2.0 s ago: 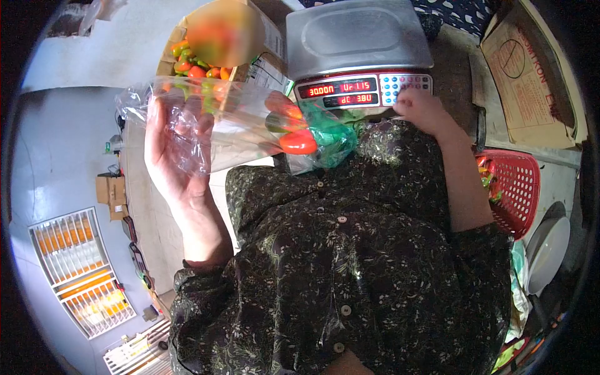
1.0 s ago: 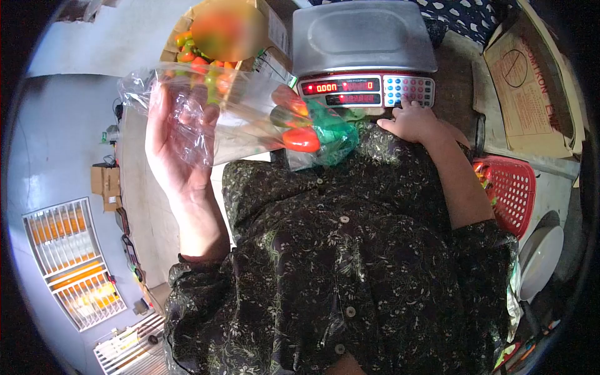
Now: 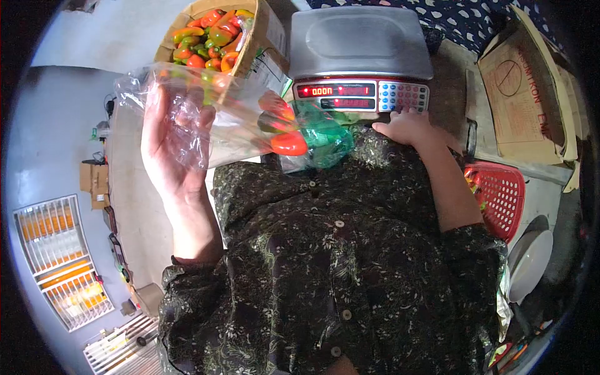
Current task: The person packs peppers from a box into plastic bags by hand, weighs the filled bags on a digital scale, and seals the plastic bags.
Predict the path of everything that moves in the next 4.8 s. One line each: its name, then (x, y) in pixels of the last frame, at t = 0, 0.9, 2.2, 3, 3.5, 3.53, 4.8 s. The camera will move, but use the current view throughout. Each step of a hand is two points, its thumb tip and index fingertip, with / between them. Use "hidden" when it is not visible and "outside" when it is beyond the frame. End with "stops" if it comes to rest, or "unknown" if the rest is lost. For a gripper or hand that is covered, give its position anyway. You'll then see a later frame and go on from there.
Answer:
clear plastic bag of peppers: (258, 122) (241, 130) (356, 33) (356, 33) (356, 33) (356, 33) (336, 34)
left hand: (153, 95)/(166, 73) (141, 114)/(147, 91) (328, 132)/(322, 113) (314, 157)/(315, 147) (215, 73)/(204, 67) (214, 73)/(204, 67) (214, 52)/(203, 47)
right hand: (376, 126)/(398, 116) (377, 123)/(397, 115) (393, 99)/(395, 110) (411, 91)/(411, 92) (410, 89)/(409, 90) (408, 89)/(408, 90) (316, 92)/(314, 72)

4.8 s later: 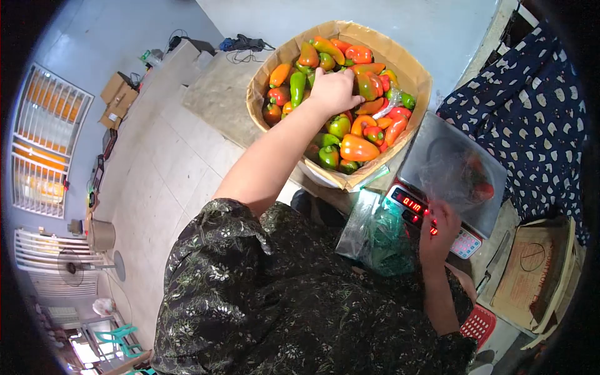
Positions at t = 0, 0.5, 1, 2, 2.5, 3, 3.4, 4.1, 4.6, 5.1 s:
clear plastic bag of peppers: (464, 178) (477, 186) (472, 181) (464, 178) stops
orange-green pepper: hidden hidden (431, 132) (482, 188) (475, 189) (486, 202) (486, 202) hidden hidden hidden
left hand: (356, 102)/(347, 86) (354, 114)/(354, 96) (395, 133)/(399, 106) (471, 177)/(461, 180) (453, 191)/(442, 190) (378, 181)/(378, 183) (422, 222)/(418, 217) (331, 155)/(336, 156) (462, 203)/(467, 203) (462, 210)/(464, 196)
right hand: (426, 219)/(435, 201) (480, 218)/(482, 204) (478, 221)/(484, 202) (444, 232)/(451, 213) (426, 260)/(436, 241) (371, 305)/(375, 301) (369, 305)/(371, 300) (409, 246)/(414, 230) (462, 222)/(467, 202) (468, 220)/(474, 198)

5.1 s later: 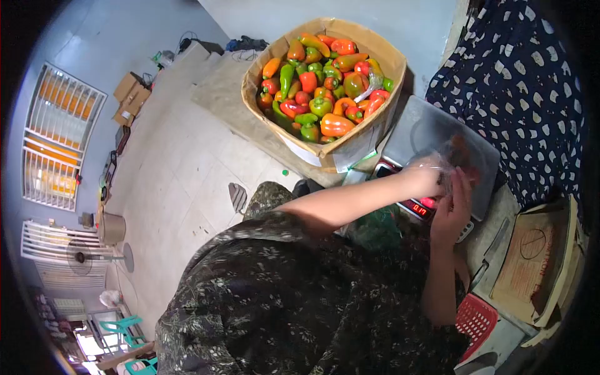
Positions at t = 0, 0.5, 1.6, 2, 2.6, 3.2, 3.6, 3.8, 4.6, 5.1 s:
clear plastic bag of peppers: (455, 164) (450, 161) (453, 161) (462, 167) (455, 164) (460, 168) (466, 169) (464, 166) (458, 159) (458, 159)
long yellow-orange pepper: (315, 44) (315, 44) (362, 54) (437, 186) (450, 173) (483, 199) (495, 185) (489, 189) stops
left hand: (447, 187)/(449, 174) (346, 140)/(358, 115) (355, 67)/(350, 44) (423, 182)/(425, 169) (416, 165)/(421, 144) (443, 184)/(450, 172) (459, 169)/(461, 151) (440, 178)/(440, 156) (375, 236)/(383, 234) (394, 144)/(396, 134)
right hand: (451, 194)/(455, 170) (451, 196)/(455, 171) (447, 196)/(455, 169) (442, 201)/(455, 174) (438, 202)/(434, 200) (429, 201)/(436, 176) (434, 198)/(444, 173) (427, 199)/(434, 175) (343, 272)/(344, 264) (351, 277)/(355, 273)

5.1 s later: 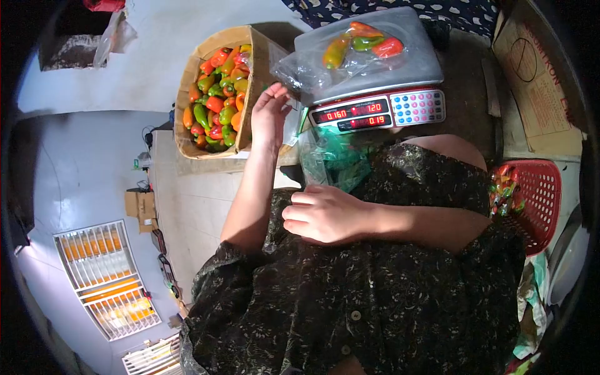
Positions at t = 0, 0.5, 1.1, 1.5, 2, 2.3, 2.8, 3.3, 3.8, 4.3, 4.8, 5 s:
clear plastic bag of peppers: (354, 51) (356, 47) (374, 143) (398, 156) (417, 186) (416, 180) (364, 184) (341, 206) (306, 207) (363, 204) (377, 206) (381, 204)
long yellow-orange pepper: (336, 52) (327, 53) (367, 255) (407, 174) (392, 194) (365, 200) (313, 212) hidden hidden hidden hidden hidden
left hand: (281, 95)/(279, 86) (315, 69)/(318, 59) outside/(265, 3) (371, 157)/(376, 134) (408, 209)/(401, 166) (397, 191)/(402, 146) (354, 264)/(355, 244) (319, 261)/(316, 255) (303, 237)/(315, 225) (326, 236)/(355, 224) (354, 239)/(390, 217) (344, 235)/(376, 211)
right hand: (296, 232)/(302, 226) (351, 95)/(348, 46) (344, 102)/(338, 117) (380, 109)/(367, 128) (452, 148)/(434, 137) (494, 169)/(489, 161) (351, 270)/(359, 258) (425, 238)/(429, 249) (333, 236)/(335, 230) (354, 222)/(342, 202) (364, 203)/(357, 173) (355, 211)/(355, 187)

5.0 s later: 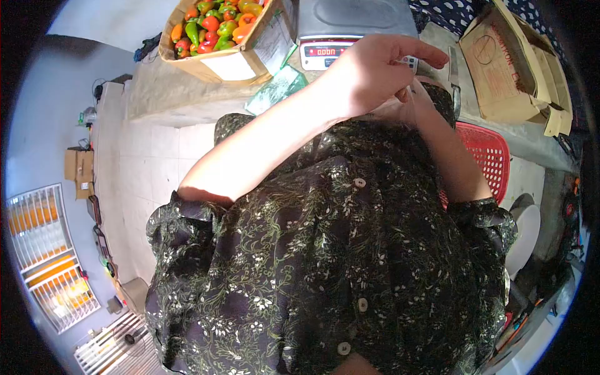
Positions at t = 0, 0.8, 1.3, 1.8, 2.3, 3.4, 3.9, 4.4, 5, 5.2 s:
clear plastic bag of peppers: (389, 111) (403, 118) (362, 95) (356, 119) (346, 129) (336, 135) (349, 137) (351, 121) (354, 121) (359, 103)
long yellow-orange pepper: hidden hidden (354, 101) (362, 110) (347, 137) (338, 136) (353, 139) (356, 135) (361, 131) (370, 98)
left hand: (409, 80)/(435, 61) (422, 95)/(450, 77) (397, 34)/(415, 14) (329, 23)/outside (353, 117)/(357, 118) (343, 116)/(340, 72) (357, 121)/(364, 122) (362, 130)/(364, 126) (345, 46)/(348, 40) (314, 81)/(347, 83)
right hand: (372, 107)/(365, 92) (367, 91)/(367, 82) (472, 97)/(471, 67) (350, 48)/(347, 76) (319, 87)/(305, 73) (317, 105)/(308, 104) (320, 90)/(316, 81) (341, 147)/(321, 151) (348, 109)/(350, 101) (368, 76)/(362, 70)

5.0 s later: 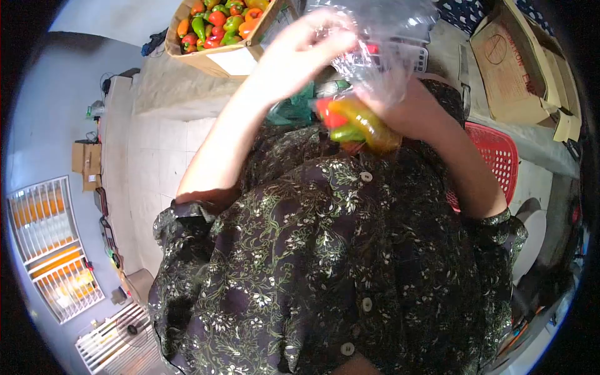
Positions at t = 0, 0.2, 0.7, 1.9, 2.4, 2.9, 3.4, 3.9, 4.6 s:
clear plastic bag of peppers: (361, 114) (367, 97) (361, 107) (350, 117) (375, 144) (358, 98) (366, 84) (358, 87) (357, 88)
long yellow-orange pepper: (367, 125) (378, 91) hidden hidden hidden (368, 97) (369, 93) (369, 89) (364, 61)
left hand: (351, 39)/(354, 33) (321, 74)/(355, 77) (344, 117)/(366, 101) (364, 131)/(365, 128) (410, 121)/(412, 104) (351, 105)/(368, 96) (336, 100)/(349, 101) (329, 113)/(362, 105) (320, 93)/(317, 64)
right hand: (355, 102)/(358, 94) (376, 69)/(370, 64) (362, 81)/(361, 75) (354, 155)/(342, 149) (320, 155)/(310, 147) (370, 76)/(369, 65) (379, 75)/(373, 69) (374, 70)/(372, 80) (382, 64)/(379, 71)

